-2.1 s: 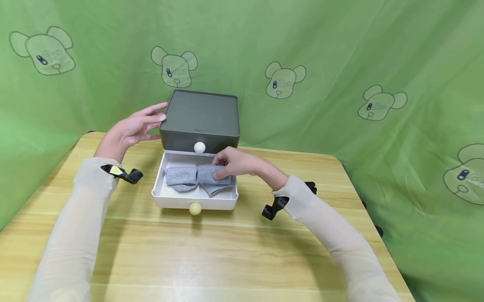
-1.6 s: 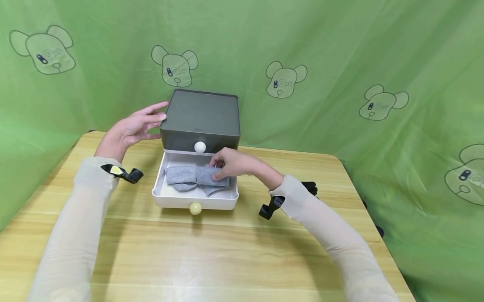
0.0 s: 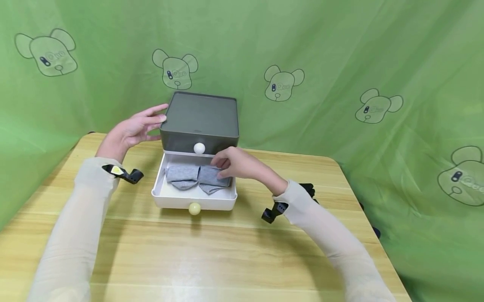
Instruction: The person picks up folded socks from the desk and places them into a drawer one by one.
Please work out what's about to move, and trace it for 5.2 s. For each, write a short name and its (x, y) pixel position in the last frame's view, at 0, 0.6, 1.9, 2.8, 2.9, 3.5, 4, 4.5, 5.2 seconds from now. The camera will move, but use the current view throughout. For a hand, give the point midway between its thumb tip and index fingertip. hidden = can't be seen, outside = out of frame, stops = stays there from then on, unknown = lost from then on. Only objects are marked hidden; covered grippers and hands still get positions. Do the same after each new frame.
folded gray sock: (214, 179) (214, 179) (214, 179) (216, 166) (216, 165) hidden hidden hidden hidden
white drawer with yellow knob: (195, 185) (195, 185) (195, 184) (197, 173) (197, 171) (198, 164) stops
right hand: (227, 171) (218, 186) (203, 214) (206, 195) (207, 192) (209, 176) (209, 172) (211, 180) (209, 182)

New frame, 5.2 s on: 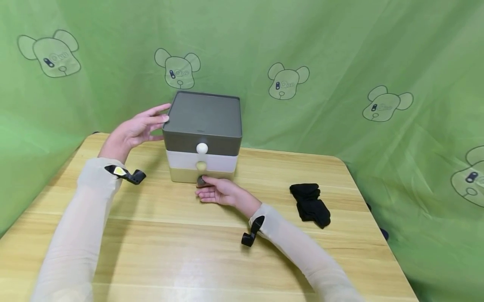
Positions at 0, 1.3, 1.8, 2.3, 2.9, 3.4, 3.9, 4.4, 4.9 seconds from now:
yellow drawer with gray knob: (201, 176) (199, 188) (197, 195) (197, 200) stops
right hand: (212, 182) (210, 206) (207, 222) (208, 233) (217, 238) (280, 165) (311, 174) (314, 185) (314, 189)

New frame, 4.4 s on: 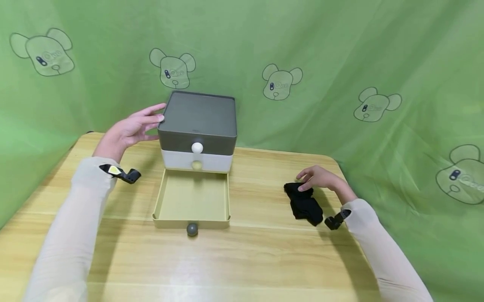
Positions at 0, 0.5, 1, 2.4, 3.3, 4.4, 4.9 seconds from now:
folded black sock: (299, 190) (299, 191) (298, 189) (248, 170) (183, 192) (180, 204) (177, 206)
right hand: (308, 183) (308, 188) (307, 188) (260, 165) (197, 186) (197, 196) (195, 198)

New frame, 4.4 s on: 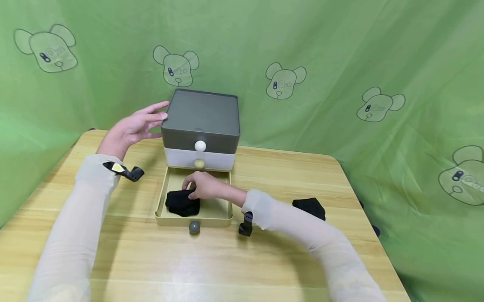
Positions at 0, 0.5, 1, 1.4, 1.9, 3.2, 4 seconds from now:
folded black sock: (311, 207) (311, 207) (311, 207) (311, 207) (311, 207) (306, 205) (259, 180)
right hand: (200, 194) (197, 196) (213, 186) (268, 180) (314, 191) (317, 200) (272, 176)

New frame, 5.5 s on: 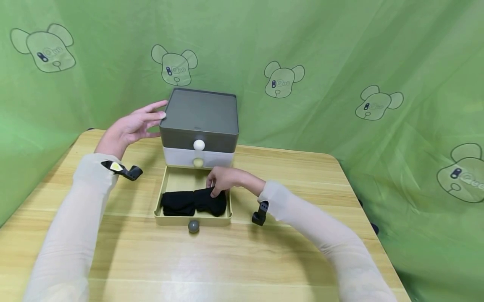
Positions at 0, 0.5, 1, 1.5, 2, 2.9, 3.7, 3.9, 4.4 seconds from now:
yellow drawer with gray knob: (194, 196) (194, 196) (194, 196) (194, 196) (195, 196) (194, 191) (195, 183) (196, 181) (197, 178)
folded black sock: (178, 203) (178, 203) (178, 203) (178, 203) (178, 203) (179, 193) (181, 177) (182, 175) (183, 172)
folded black sock: (211, 201) (212, 203) (212, 202) (212, 202) (212, 202) (212, 194) (211, 180) (212, 178) (213, 175)
right hand: (223, 193) (224, 193) (216, 188) (217, 229) (205, 231) (204, 218) (207, 200) (207, 197) (209, 190)

